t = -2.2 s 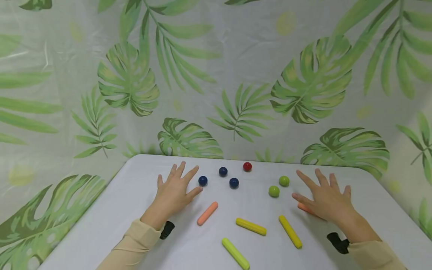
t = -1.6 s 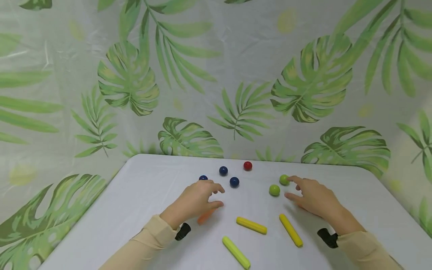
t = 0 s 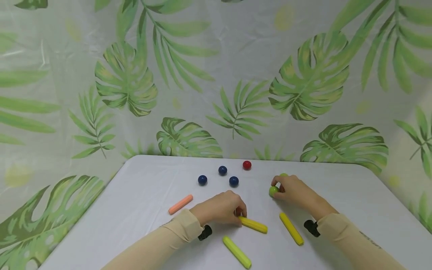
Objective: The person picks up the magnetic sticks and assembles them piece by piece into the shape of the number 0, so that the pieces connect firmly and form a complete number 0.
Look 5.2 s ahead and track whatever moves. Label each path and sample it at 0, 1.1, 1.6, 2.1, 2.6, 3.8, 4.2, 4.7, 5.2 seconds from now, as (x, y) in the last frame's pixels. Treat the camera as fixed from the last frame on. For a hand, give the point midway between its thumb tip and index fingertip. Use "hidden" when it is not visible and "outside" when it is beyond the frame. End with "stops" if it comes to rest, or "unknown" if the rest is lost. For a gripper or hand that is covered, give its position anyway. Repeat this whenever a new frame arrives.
yellow magnetic stick: (253, 224) (249, 199) (250, 197) (252, 197) (255, 197) stops
left hand: (245, 221) (242, 199) (244, 197) (246, 197) (248, 197) (250, 197) (250, 186) (253, 165) (252, 161)
right hand: (275, 191) (275, 195) (274, 197) (274, 198) stops

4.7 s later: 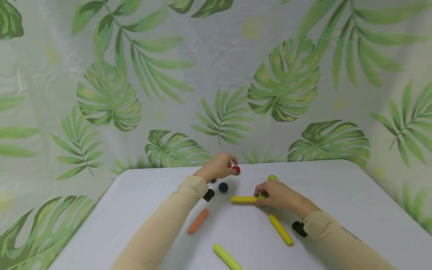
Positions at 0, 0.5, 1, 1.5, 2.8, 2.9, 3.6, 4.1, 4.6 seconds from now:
red magnetic ball: (236, 170) (236, 170) (237, 170) (238, 170) (223, 173) (222, 174) (216, 192) (218, 200) (220, 200)
left hand: (240, 168) (239, 165) (239, 168) (242, 171) (228, 173) (227, 175) (221, 193) (221, 201) (223, 201)

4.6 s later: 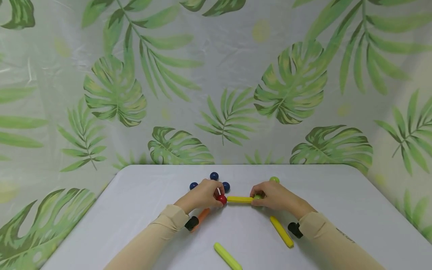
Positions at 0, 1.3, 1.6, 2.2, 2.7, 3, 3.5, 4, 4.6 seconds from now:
yellow magnetic stick: (240, 200) (239, 200) (230, 200) stops
left hand: (225, 200) (226, 200) (225, 200) (212, 203) (203, 214) (204, 219) (204, 220) (207, 219) (211, 216)
right hand: (253, 202) (253, 202) (249, 201) (239, 197) (229, 196) (225, 196) stops

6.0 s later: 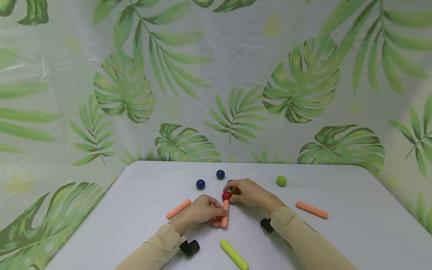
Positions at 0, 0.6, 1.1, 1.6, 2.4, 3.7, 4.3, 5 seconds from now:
dark blue magnetic ball: (200, 184) (200, 184) (200, 184) (200, 184) (201, 185) (211, 200) (216, 226) (222, 230)
left hand: (229, 212) (229, 212) (211, 190) (205, 179) (207, 184) (216, 199) (222, 225) (227, 228)

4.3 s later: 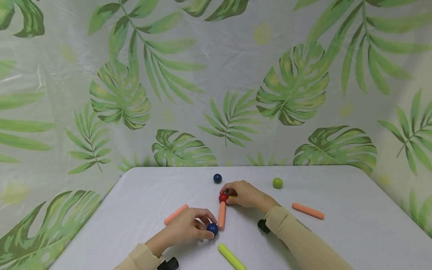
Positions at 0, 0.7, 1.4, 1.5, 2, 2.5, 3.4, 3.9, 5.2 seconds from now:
right hand: (227, 197) (227, 198) (227, 198) (226, 198) (228, 194) (234, 222) (235, 259) (237, 260) (228, 260)

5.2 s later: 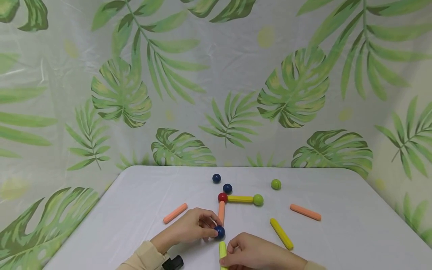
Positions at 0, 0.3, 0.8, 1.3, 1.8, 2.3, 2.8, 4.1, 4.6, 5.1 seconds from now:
dark blue magnetic ball: (227, 188) (227, 188) (227, 188) (227, 188) (227, 188) (227, 188) (227, 188) (228, 185) (229, 210) (230, 259)
right hand: (227, 260) (223, 258) (222, 255) (222, 255) (235, 230) (238, 196) (232, 186) (230, 185) (230, 210) (233, 257)

